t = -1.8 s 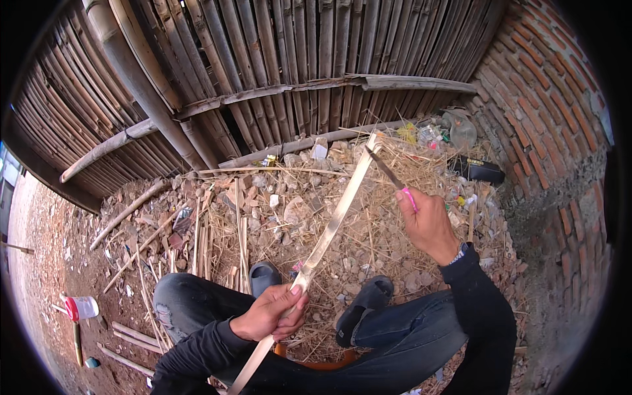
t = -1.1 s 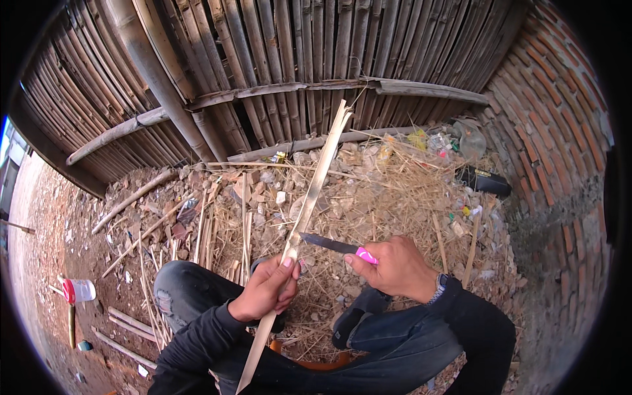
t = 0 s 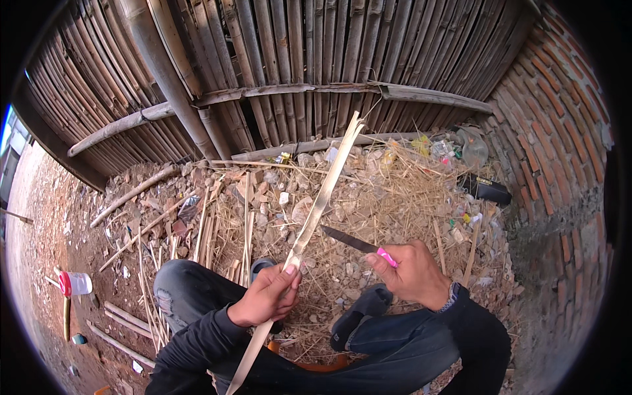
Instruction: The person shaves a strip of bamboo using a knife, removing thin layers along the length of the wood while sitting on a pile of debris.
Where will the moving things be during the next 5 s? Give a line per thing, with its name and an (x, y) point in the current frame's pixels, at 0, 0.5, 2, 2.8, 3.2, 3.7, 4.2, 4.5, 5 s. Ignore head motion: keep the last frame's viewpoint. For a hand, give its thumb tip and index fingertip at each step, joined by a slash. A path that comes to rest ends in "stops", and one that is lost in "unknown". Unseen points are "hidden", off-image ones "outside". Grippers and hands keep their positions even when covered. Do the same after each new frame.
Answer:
long pale bamboo strip: (298, 249) (306, 253) (321, 264) (322, 260) (319, 262) stops
knife with pink handle: (371, 249) (360, 252) (392, 210) (403, 201) (353, 250) (362, 222) (389, 199) (389, 197) (356, 235)
left hand: (291, 267)/(294, 288) (297, 270)/(297, 291) (306, 285)/(302, 309) (298, 281)/(289, 313) (300, 275)/(289, 306) (300, 275)/(291, 304) (303, 277)/(295, 304) (300, 279)/(290, 307) (301, 275)/(299, 304)
right hand: (368, 258)/(390, 270) (355, 260)/(378, 257) (382, 226)/(396, 240) (402, 204)/(410, 229) (356, 257)/(372, 271) (353, 242)/(370, 260) (388, 205)/(401, 227) (366, 238)/(384, 248) (354, 247)/(372, 252)

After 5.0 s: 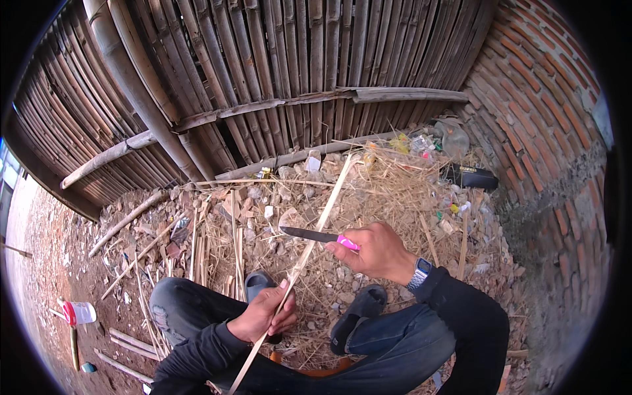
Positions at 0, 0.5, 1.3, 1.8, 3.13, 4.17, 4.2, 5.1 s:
long pale bamboo strip: (297, 270) (296, 272) (302, 276) (293, 271) (293, 280) (294, 269) (290, 267) (267, 259)
knife with pink handle: (332, 238) (329, 243) (336, 237) (319, 252) (374, 185) (366, 194) (362, 192) (325, 254)
left hand: (284, 281)/(285, 309) (285, 282)/(283, 310) (288, 284)/(281, 311) (283, 282)/(283, 309) (286, 290)/(284, 316) (290, 282)/(290, 300) (287, 281)/(289, 297) (266, 266)/(269, 289)
right hand: (330, 250)/(351, 253) (329, 249)/(348, 260) (335, 245)/(358, 254) (320, 254)/(344, 263) (360, 204)/(379, 226) (347, 213)/(355, 222) (348, 214)/(357, 224) (325, 265)/(347, 264)

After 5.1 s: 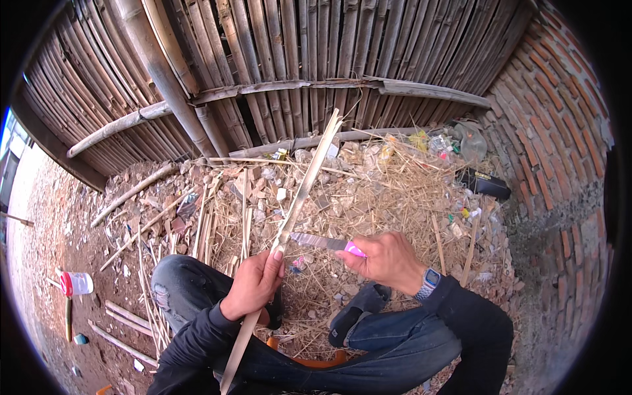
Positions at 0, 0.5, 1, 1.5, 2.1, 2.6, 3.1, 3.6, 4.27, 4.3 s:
long pale bamboo strip: (280, 244) (287, 248) (289, 251) (298, 255) (301, 254) (310, 259) (317, 264) (311, 259) (303, 259) (302, 259)
knife with pink handle: (341, 245) (344, 243) (382, 195) (439, 172) (397, 204) (422, 176) (438, 181) (400, 186) (412, 188) (411, 188)
left hand: (279, 252)/(279, 275) (282, 259)/(281, 285) (285, 262)/(282, 287) (285, 274)/(280, 300) (288, 272)/(282, 297) (292, 278)/(287, 302) (301, 282)/(294, 306) (299, 279)/(293, 303) (297, 274)/(292, 294) (297, 273)/(291, 294)
right hand: (340, 257)/(362, 257) (347, 247)/(362, 247) (379, 205)/(397, 213) (435, 178)/(439, 195) (395, 214)/(404, 224) (411, 186)/(420, 198) (416, 182)/(430, 208) (396, 195)/(403, 215) (421, 189)/(422, 214) (420, 191)/(424, 215)

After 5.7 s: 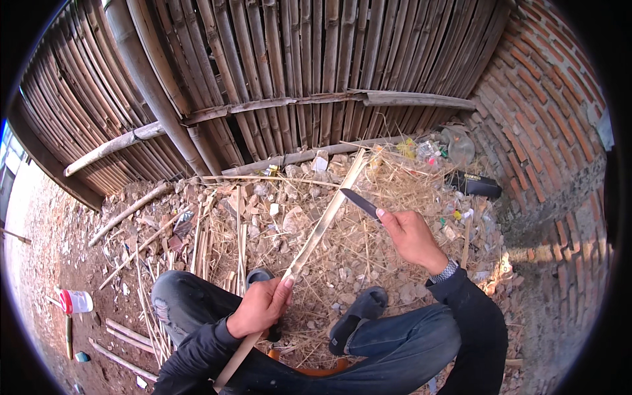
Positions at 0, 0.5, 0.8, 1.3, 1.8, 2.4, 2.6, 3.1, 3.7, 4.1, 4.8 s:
long pale bamboo strip: (295, 268) (292, 267) (291, 265) (294, 263) (300, 271) (299, 282) (298, 281) (298, 278) (307, 286) (314, 298) (308, 286)
knife with pink handle: (375, 212) (377, 207) (369, 220) (358, 231) (321, 265) (369, 211) (351, 230) (441, 188) (392, 197) (425, 180) (389, 193)
left hand: (290, 281)/(285, 304) (289, 278)/(284, 302) (288, 277)/(283, 300) (290, 275)/(288, 297) (296, 279)/(292, 302) (296, 289)/(290, 311) (296, 290)/(289, 311) (294, 289)/(287, 310) (304, 298)/(294, 306) (310, 309)/(298, 316) (306, 295)/(300, 310)
right hand: (379, 216)/(393, 238) (375, 218)/(390, 241) (373, 220)/(388, 243) (359, 232)/(371, 248) (323, 274)/(345, 272) (359, 227)/(374, 233) (350, 241)/(367, 246) (434, 187)/(434, 205) (381, 211)/(390, 203) (409, 188)/(420, 199) (393, 195)/(401, 217)

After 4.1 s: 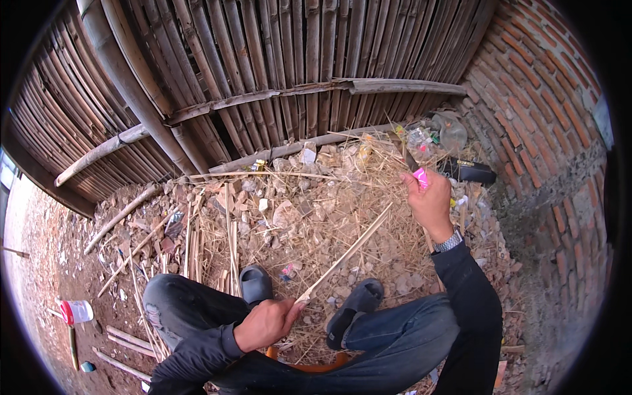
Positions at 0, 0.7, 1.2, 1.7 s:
long pale bamboo strip: (305, 295) (297, 284) stops
knife with pink handle: (415, 168) (377, 184) (379, 178) (374, 190)
left hand: (301, 307)/(290, 315) (295, 293)/(290, 309) stops
right hand: (398, 178)/(411, 189) (381, 186)/(391, 208) (382, 180)/(392, 205) (379, 189)/(387, 212)

